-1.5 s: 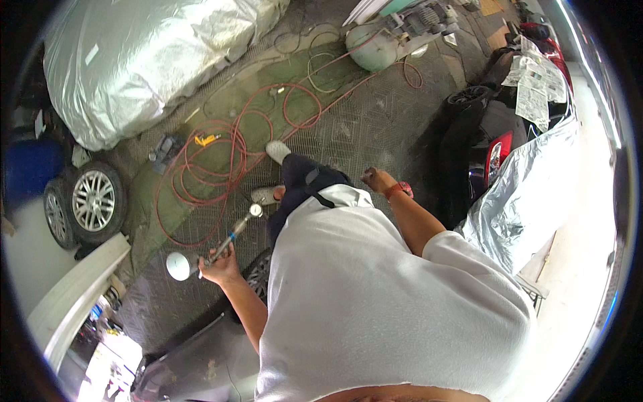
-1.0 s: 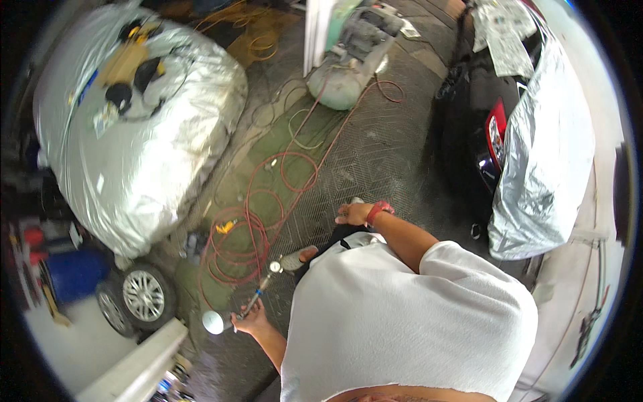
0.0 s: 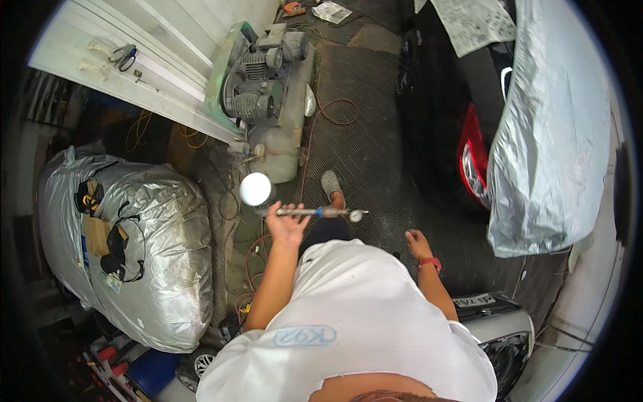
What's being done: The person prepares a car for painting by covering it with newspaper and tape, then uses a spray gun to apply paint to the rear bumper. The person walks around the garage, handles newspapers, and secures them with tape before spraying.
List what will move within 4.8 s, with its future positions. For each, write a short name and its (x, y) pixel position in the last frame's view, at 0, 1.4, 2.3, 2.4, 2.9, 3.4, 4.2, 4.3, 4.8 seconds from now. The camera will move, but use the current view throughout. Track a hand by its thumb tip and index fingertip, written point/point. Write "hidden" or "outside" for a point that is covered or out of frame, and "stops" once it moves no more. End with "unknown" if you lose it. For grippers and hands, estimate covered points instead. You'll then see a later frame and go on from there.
spray gun with metal cup: (279, 211) outside outside outside (324, 5) (328, 12) outside outside outside
red air hose: (320, 113) (320, 113) (320, 113) (320, 113) (320, 113) (289, 35) outside outside outside
left hand: (277, 202)/(284, 208) outside outside outside (322, 6)/(323, 7) (328, 12)/(329, 13) outside outside outside
right hand: (406, 232)/(409, 232) (398, 14)/(399, 16) outside outside (298, 16)/(297, 17) (290, 34)/(290, 35) outside outside outside

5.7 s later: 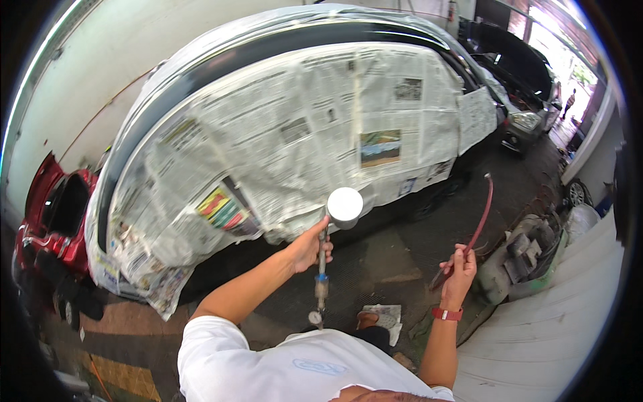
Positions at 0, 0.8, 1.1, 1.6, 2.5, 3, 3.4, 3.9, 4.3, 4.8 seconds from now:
spray gun with metal cup: (325, 233) (195, 310) (197, 330) (176, 341) (183, 343) (171, 367) (176, 372) (174, 378) (165, 372) (267, 368)
red air hose: (474, 237) (307, 256) (286, 280) (290, 340) (300, 352) (285, 364) (285, 368) (358, 354) (366, 367) (388, 362)
left hand: (323, 215)/(328, 238) (179, 302)/(199, 310) (178, 323)/(199, 327) (161, 334)/(180, 340) (174, 328)/(181, 336) (163, 352)/(170, 358) (170, 359)/(177, 366) (161, 364)/(170, 379) (156, 359)/(162, 374) (268, 359)/(270, 362)
right hand: (459, 248)/(456, 244) (305, 275)/(305, 264) (298, 310)/(295, 296) (288, 347)/(276, 329) (295, 359)/(298, 352) (281, 370)/(283, 361) (280, 373)/(280, 365) (278, 390)/(283, 384) outside (311, 376)/(307, 360)

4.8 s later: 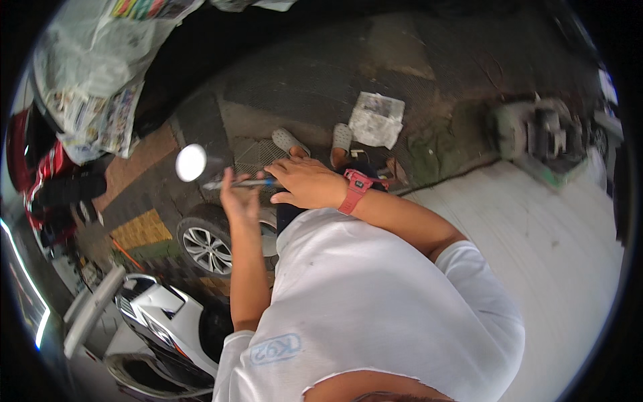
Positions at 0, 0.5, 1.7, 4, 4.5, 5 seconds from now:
spray gun with metal cup: (229, 183) (268, 134) (263, 106) hidden hidden (260, 108)
red air hose: (382, 182) (412, 108) (421, 98) hidden hidden (364, 139)
roll of masking tape: hidden hidden hidden (51, 110) (47, 125) (167, 216)
left hand: (228, 170)/(232, 173) (287, 145)/(301, 147) (291, 206)/(285, 203) (32, 233)/(24, 226) (33, 200)/(28, 193) (107, 180)/(110, 176)
right hand: (276, 196)/(272, 168) (302, 153)/(293, 140) (289, 109)/(294, 98) (55, 117)/(53, 114) (52, 130)/(52, 127) (162, 213)/(168, 215)

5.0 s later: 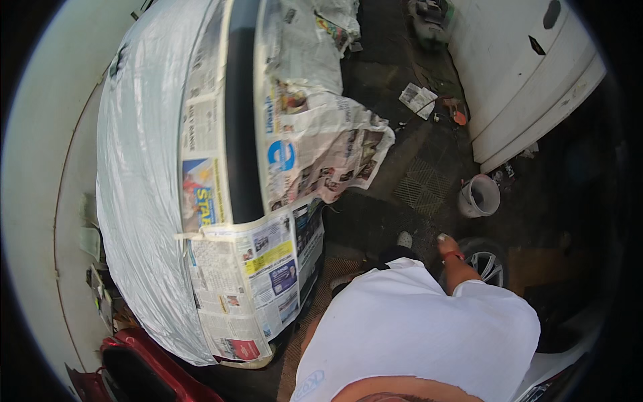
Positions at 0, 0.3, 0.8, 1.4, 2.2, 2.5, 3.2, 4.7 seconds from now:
roll of masking tape: (442, 237) (455, 236) (469, 194) (492, 200) (477, 116) (466, 85) (439, 54) hidden
left hand: (333, 322)/(329, 322) (336, 287)/(328, 290) (391, 99)/(390, 98) (337, 73)/(337, 73) (327, 69)/(330, 69) (339, 73)/(338, 75) (393, 27)/(390, 31) outside
right hand: (437, 240)/(439, 240) (449, 236)/(456, 234) (465, 195)/(468, 193) (487, 199)/(488, 200) (474, 116)/(476, 117) (463, 85)/(464, 86) (437, 53)/(441, 55) outside

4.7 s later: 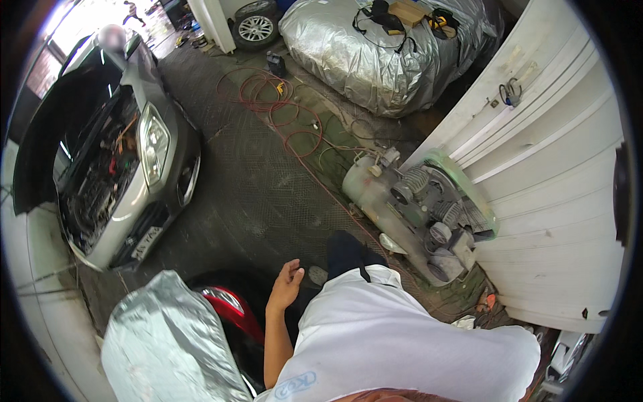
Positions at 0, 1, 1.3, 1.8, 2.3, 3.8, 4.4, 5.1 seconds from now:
roll of masking tape: hidden hidden hidden hidden (354, 47) outside outside (266, 51)
newspaper sheet with crossword: hidden hidden (364, 2) (364, 2) (364, 2) outside outside (208, 88)
left hand: (301, 270)/(298, 262) (252, 104)/(253, 109) (256, 65)/(257, 69) (263, 35)/(264, 40) (313, 14)/(313, 15) outside outside (233, 77)/(223, 84)
right hand: (422, 330)/(422, 329) (310, 208)/(312, 214) (291, 134)/(293, 139) (286, 87)/(287, 92) (348, 47)/(350, 48) outside outside (221, 92)/(222, 92)

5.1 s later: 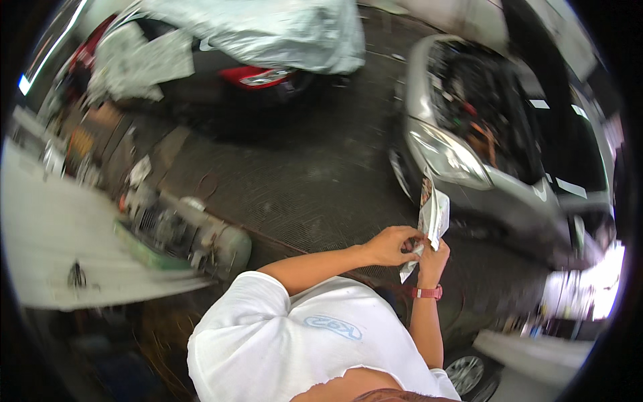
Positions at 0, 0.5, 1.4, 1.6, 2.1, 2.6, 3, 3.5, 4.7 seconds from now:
roll of masking tape: (397, 345) (354, 153) (221, 69) (194, 64) (154, 98) (140, 91) (135, 86) (126, 89) (134, 99)
newspaper sheet with crossword: (430, 216) (338, 144) (183, 116) (158, 118) (123, 131) (111, 123) (103, 110) (103, 110) (125, 98)
left hand: (418, 270)/(424, 251) (346, 164)/(341, 167) (159, 165)/(160, 165) (133, 170)/(126, 171) (93, 167)/(91, 167) (86, 153)/(85, 152) (81, 132)/(82, 130) (83, 131)/(83, 130) (123, 102)/(125, 101)
right hand: (426, 248)/(425, 251) (341, 156)/(342, 162) (214, 73)/(219, 75) (189, 73)/(193, 74) (149, 102)/(153, 102) (135, 95)/(137, 95) (132, 89)/(133, 90) (123, 91)/(124, 92) (135, 97)/(134, 99)

